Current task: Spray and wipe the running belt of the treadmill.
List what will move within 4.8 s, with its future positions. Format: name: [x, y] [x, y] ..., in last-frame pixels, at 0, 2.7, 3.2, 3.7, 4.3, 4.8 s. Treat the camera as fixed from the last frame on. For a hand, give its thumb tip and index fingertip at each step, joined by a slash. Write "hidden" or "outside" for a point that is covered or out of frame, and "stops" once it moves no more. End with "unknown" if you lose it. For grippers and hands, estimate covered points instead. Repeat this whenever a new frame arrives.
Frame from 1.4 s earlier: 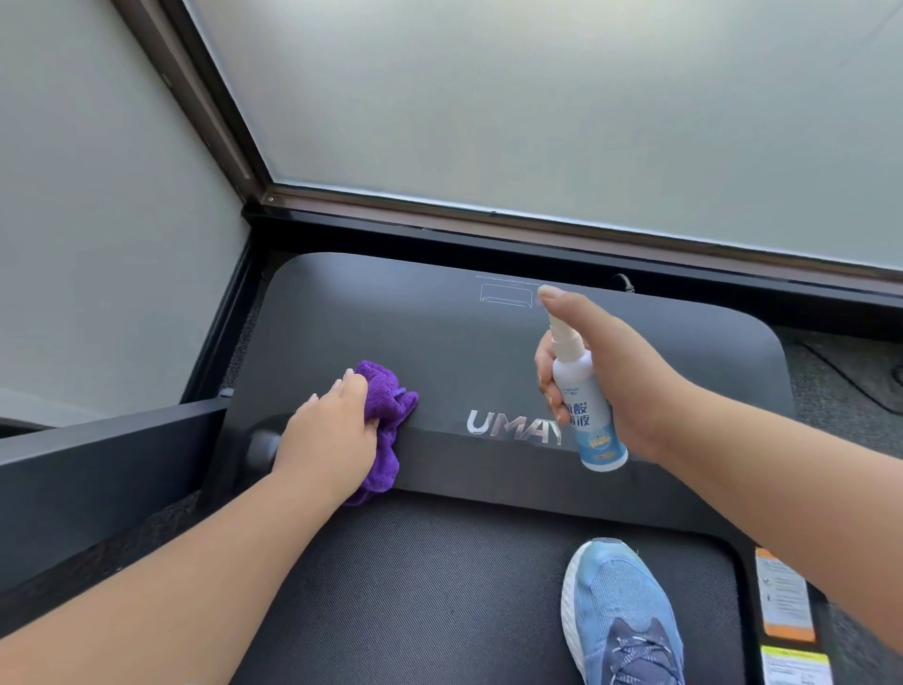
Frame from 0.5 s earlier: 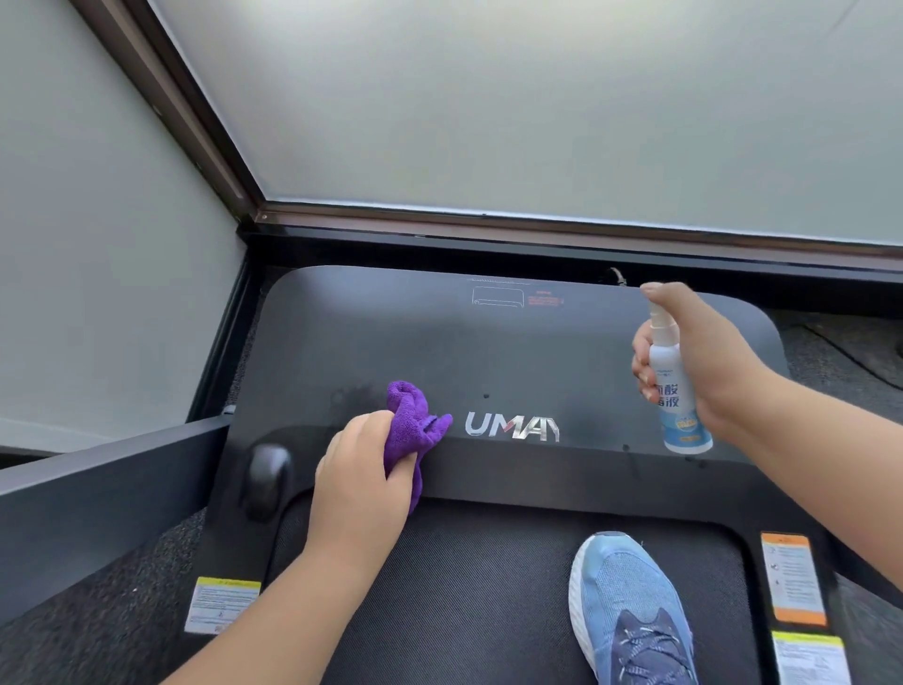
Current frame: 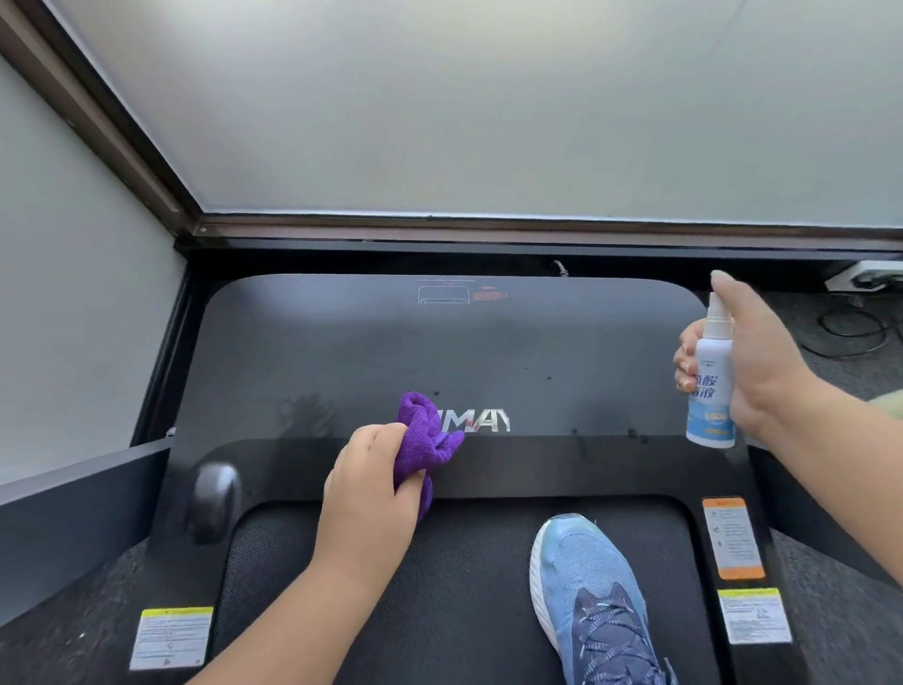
purple cleaning cloth: [420, 443] [420, 461] [421, 462] [421, 459] [290, 412] [257, 340]
small white and blue spray bottle: [714, 376] [750, 395] [623, 371] [464, 340] [571, 376] [604, 377]
left hand: [412, 469]/[414, 454] [408, 483]/[414, 474] [407, 485]/[415, 471] [409, 480]/[416, 470] [275, 367]/[266, 376] [229, 307]/[214, 319]
right hand: [706, 277]/[694, 329] [645, 299]/[663, 357] unknown

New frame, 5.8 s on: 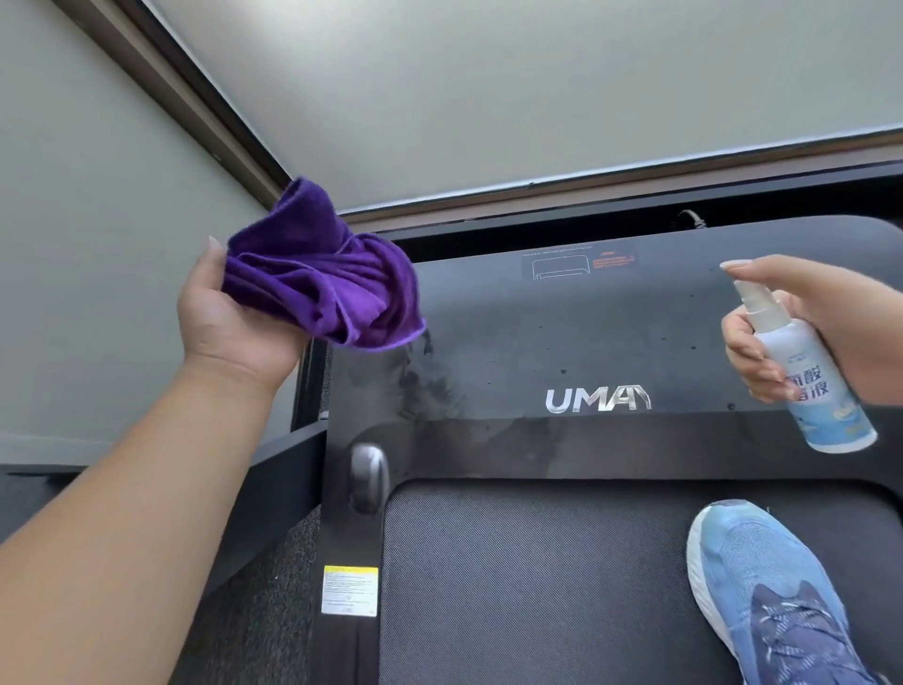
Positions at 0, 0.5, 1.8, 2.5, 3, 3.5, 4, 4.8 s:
purple cleaning cloth: [327, 278] [339, 207] [399, 343] [392, 299] [495, 323] [439, 423] [395, 357] [486, 362]
small white and blue spray bottle: [804, 370] [774, 360] [735, 346] [808, 322] [763, 335] [736, 367] [807, 361] [791, 330]
left hand: [233, 245]/[284, 230] [333, 189]/[355, 162] [447, 318]/[395, 292] [428, 262]/[380, 262] [591, 331]/[553, 284] [521, 426]/[472, 379] [415, 327]/[364, 316] [599, 360]/[545, 313]
right hand: [716, 288]/[765, 360] [694, 263]/[736, 341] [651, 269]/[699, 334] [723, 239]/[768, 308] [688, 246]/[732, 316] [656, 277]/[701, 347] [726, 262]/[769, 341] [727, 224]/[761, 308]

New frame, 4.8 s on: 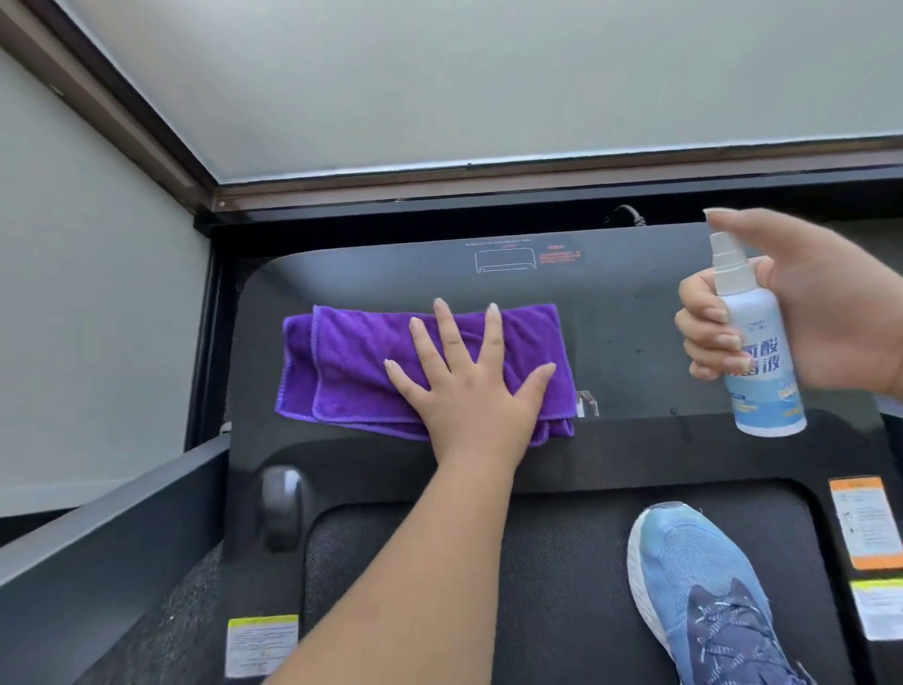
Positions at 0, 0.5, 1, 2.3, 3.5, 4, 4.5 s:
purple cleaning cloth: [427, 370] [341, 477] [315, 412] [407, 445] [541, 398] [541, 398] [525, 366]
small white and blue spray bottle: [756, 343] [712, 378] [765, 391] [814, 452] [705, 377] [559, 384] [479, 416]
left hand: [548, 364]/[490, 311] [438, 471]/[377, 419] [356, 370]/[285, 346] [494, 443]/[437, 390] [647, 471]/[674, 409] [603, 424]/[575, 388] [520, 446]/[498, 413]
right hand: [696, 224]/[725, 318] [640, 269]/[675, 356] [686, 276]/[720, 365] [757, 317]/[778, 422] [688, 246]/[668, 359] [606, 260]/[535, 345] [469, 414]/[437, 359]

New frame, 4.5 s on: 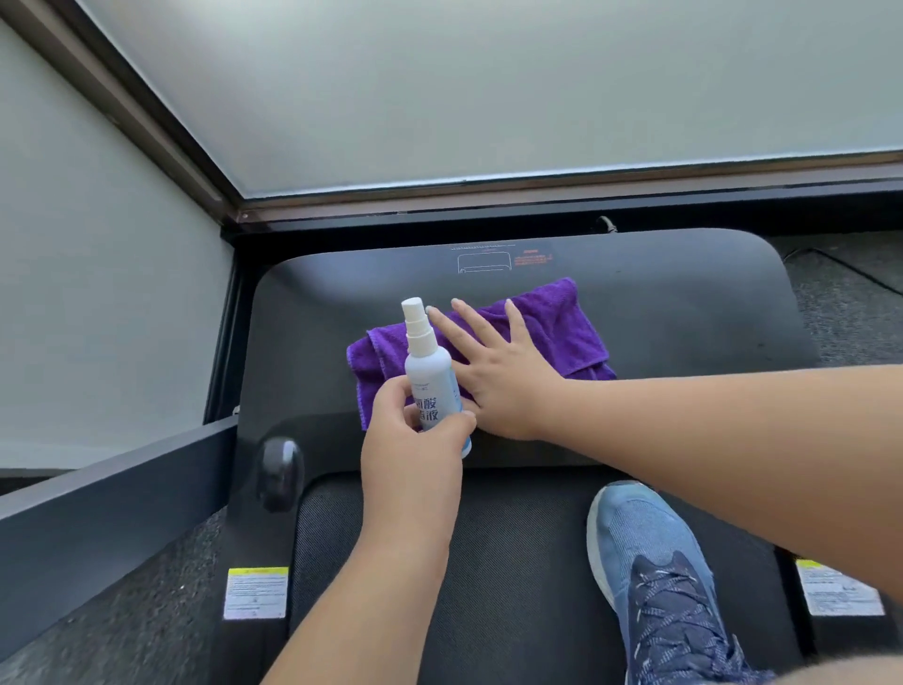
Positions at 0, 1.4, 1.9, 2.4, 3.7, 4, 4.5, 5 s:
purple cleaning cloth: [483, 346] [697, 264] [666, 367] [568, 326] [743, 397] [618, 412] [607, 304] [731, 311]
small white and blue spray bottle: [435, 381] [489, 369] [494, 372] [503, 352] [501, 356] [481, 352] [489, 334] [481, 350]
left hand: [470, 409]/[449, 379] [514, 400]/[505, 357] [534, 397]/[513, 358] [541, 378]/[525, 342] [538, 376]/[518, 347] [519, 374]/[499, 345] [526, 353]/[507, 323] [516, 370]/[498, 344]
right hand: [440, 392]/[417, 346] [668, 284]/[670, 242] [618, 396]/[610, 349] [513, 347]/[501, 303] [710, 417]/[701, 366] [568, 444]/[539, 404] [559, 328]/[548, 279] [724, 350]/[741, 298]

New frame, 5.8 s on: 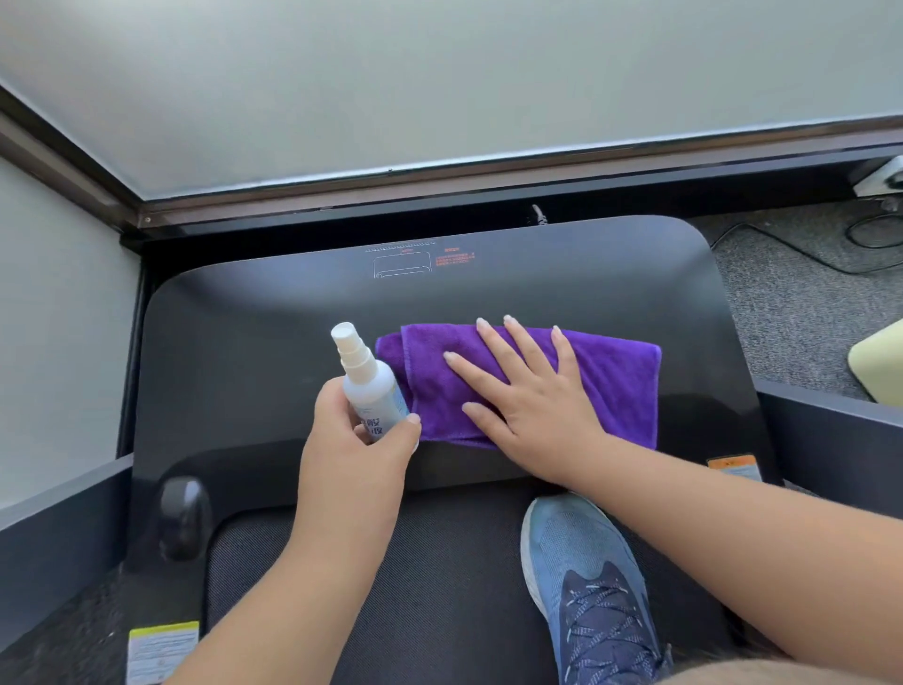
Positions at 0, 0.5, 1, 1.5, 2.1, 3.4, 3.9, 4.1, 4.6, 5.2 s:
purple cleaning cloth: [518, 384] [568, 261] [645, 301] [585, 374] [563, 367] [482, 560] outside outside outside hidden
small white and blue spray bottle: [374, 393] [344, 385] [358, 394] [357, 417] [353, 437] outside outside outside outside hidden
left hand: [418, 415]/[391, 387] [385, 408]/[362, 379] [395, 421]/[376, 389] [388, 437]/[370, 418] [375, 452]/[356, 438] outside outside outside outside unknown
right hand: [473, 400]/[459, 353] [532, 264]/[528, 222] [627, 315]/[641, 266] [544, 393]/[546, 338] [588, 354]/[572, 329] [524, 551]/[525, 481] outside outside outside unknown

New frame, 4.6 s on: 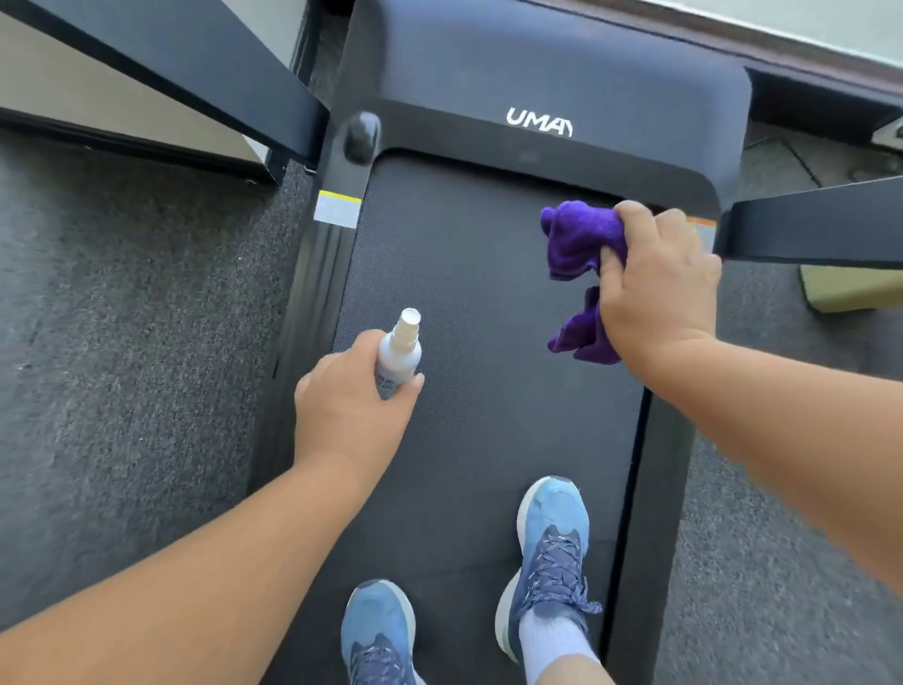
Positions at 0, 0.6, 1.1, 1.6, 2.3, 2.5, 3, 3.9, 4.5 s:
purple cleaning cloth: [584, 271] [661, 328] hidden hidden hidden hidden hidden hidden hidden
small white and blue spray bottle: [399, 354] [407, 337] hidden hidden hidden hidden hidden hidden hidden
left hand: [415, 369]/[393, 360] [406, 394]/[401, 366] unknown
right hand: [613, 249]/[622, 217] [710, 312]/[739, 239] unknown

